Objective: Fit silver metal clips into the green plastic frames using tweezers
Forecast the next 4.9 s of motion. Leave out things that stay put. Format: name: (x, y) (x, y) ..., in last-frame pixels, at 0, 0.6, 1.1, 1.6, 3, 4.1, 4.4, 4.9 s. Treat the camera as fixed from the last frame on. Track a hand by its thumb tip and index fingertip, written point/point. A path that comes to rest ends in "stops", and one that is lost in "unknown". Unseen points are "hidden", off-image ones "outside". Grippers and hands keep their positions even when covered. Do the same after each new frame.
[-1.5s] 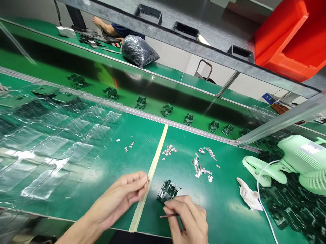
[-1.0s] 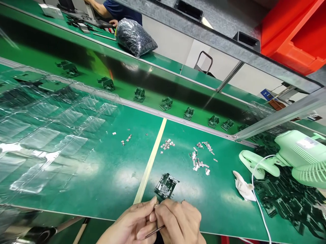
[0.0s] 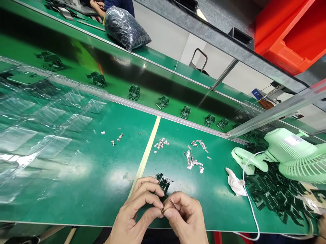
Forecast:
green plastic frame: (162, 185) (160, 191) (161, 195) (161, 196) (167, 213) (162, 230) stops
thin dark tweezers: (173, 205) (172, 191) (173, 189) (172, 190) (183, 213) (163, 231) (164, 228) (159, 232)
left hand: (158, 205)/(161, 212) (157, 187)/(165, 171) (158, 191)/(167, 174) (159, 191)/(167, 175) (152, 214)/(172, 207) (153, 229)/(162, 228) (153, 227)/(159, 228) (152, 226)/(160, 225)
right hand: (165, 207)/(164, 212) (171, 191)/(166, 196) (170, 188)/(166, 193) (169, 189)/(166, 194) (182, 218)/(172, 218) (165, 235)/(154, 236) (167, 238)/(157, 240) (164, 240)/(153, 238)

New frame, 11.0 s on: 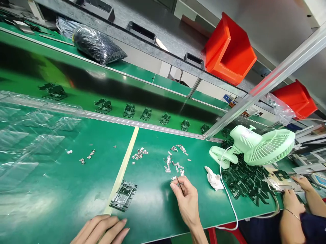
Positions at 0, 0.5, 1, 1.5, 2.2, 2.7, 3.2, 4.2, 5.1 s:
green plastic frame: (124, 195) (124, 195) (124, 195) (126, 211) (124, 221) (121, 223) (122, 217) (119, 206) (129, 212)
thin dark tweezers: (180, 185) (166, 199) (147, 219) (151, 199) (148, 207) (149, 206) hidden hidden (145, 197)
flat silver metal clip: (174, 178) (160, 198) (138, 230) (143, 202) hidden hidden (135, 221) hidden hidden
right hand: (172, 183)/(172, 188) (148, 221)/(139, 227) (139, 219)/(142, 226) (145, 197)/(147, 207) (143, 204)/(147, 215) (141, 206)/(143, 216) (144, 219)/(131, 217) (137, 164)/(135, 163) (143, 196)/(141, 203)

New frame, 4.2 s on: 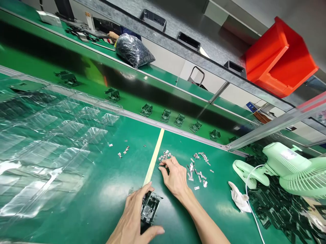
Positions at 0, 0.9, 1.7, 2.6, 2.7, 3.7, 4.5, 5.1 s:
green plastic frame: (150, 207) (162, 217) (166, 201) (166, 201) (166, 201) (165, 212) (168, 214) (173, 230)
thin dark tweezers: hidden (174, 204) (182, 197) (156, 229) (161, 234) (177, 203) (180, 209) (187, 213)
left hand: (154, 218)/(150, 185) (163, 220)/(166, 193) (148, 144)/(146, 142) (164, 203)/(156, 220) (163, 209)/(159, 225) (164, 206)/(172, 188) (164, 211)/(174, 190) (160, 236)/(180, 200)
right hand: (162, 167)/(161, 166) (173, 203)/(170, 210) (181, 196)/(177, 198) (163, 220)/(157, 221) (170, 224)/(163, 230) (174, 201)/(172, 209) (173, 203)/(173, 212) (175, 213)/(180, 222)

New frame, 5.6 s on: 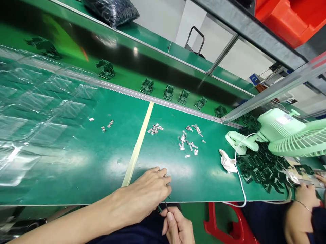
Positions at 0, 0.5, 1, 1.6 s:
left hand: (158, 199)/(164, 198) (152, 203)/(163, 205) (152, 203)/(160, 205) (152, 205)/(159, 204)
right hand: (169, 211)/(161, 216) (166, 209)/(157, 208) (164, 208)/(154, 212) (166, 214)/(156, 204)

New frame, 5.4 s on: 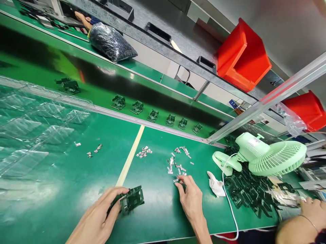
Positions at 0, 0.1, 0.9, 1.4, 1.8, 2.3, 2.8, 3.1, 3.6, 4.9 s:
green plastic frame: (132, 200) (130, 200) (120, 199) (126, 203) (124, 215) (124, 214) (123, 212) (120, 208) (126, 204) (127, 200)
thin dark tweezers: (180, 180) (178, 178) (168, 189) (159, 199) (149, 202) (151, 204) (150, 184) (149, 174) (148, 161) (152, 174)
flat silver metal clip: (176, 180) (174, 182) (161, 195) (148, 208) (144, 209) (139, 211) (135, 216) (134, 208) hidden hidden
left hand: (120, 200)/(129, 191) (115, 197)/(129, 185) (135, 240)/(143, 233) (133, 206)/(131, 192) (128, 223)/(131, 205) (128, 222)/(128, 206) (121, 217)/(126, 199) (118, 207)/(125, 194) (132, 206)/(128, 190) (139, 211)/(133, 181)

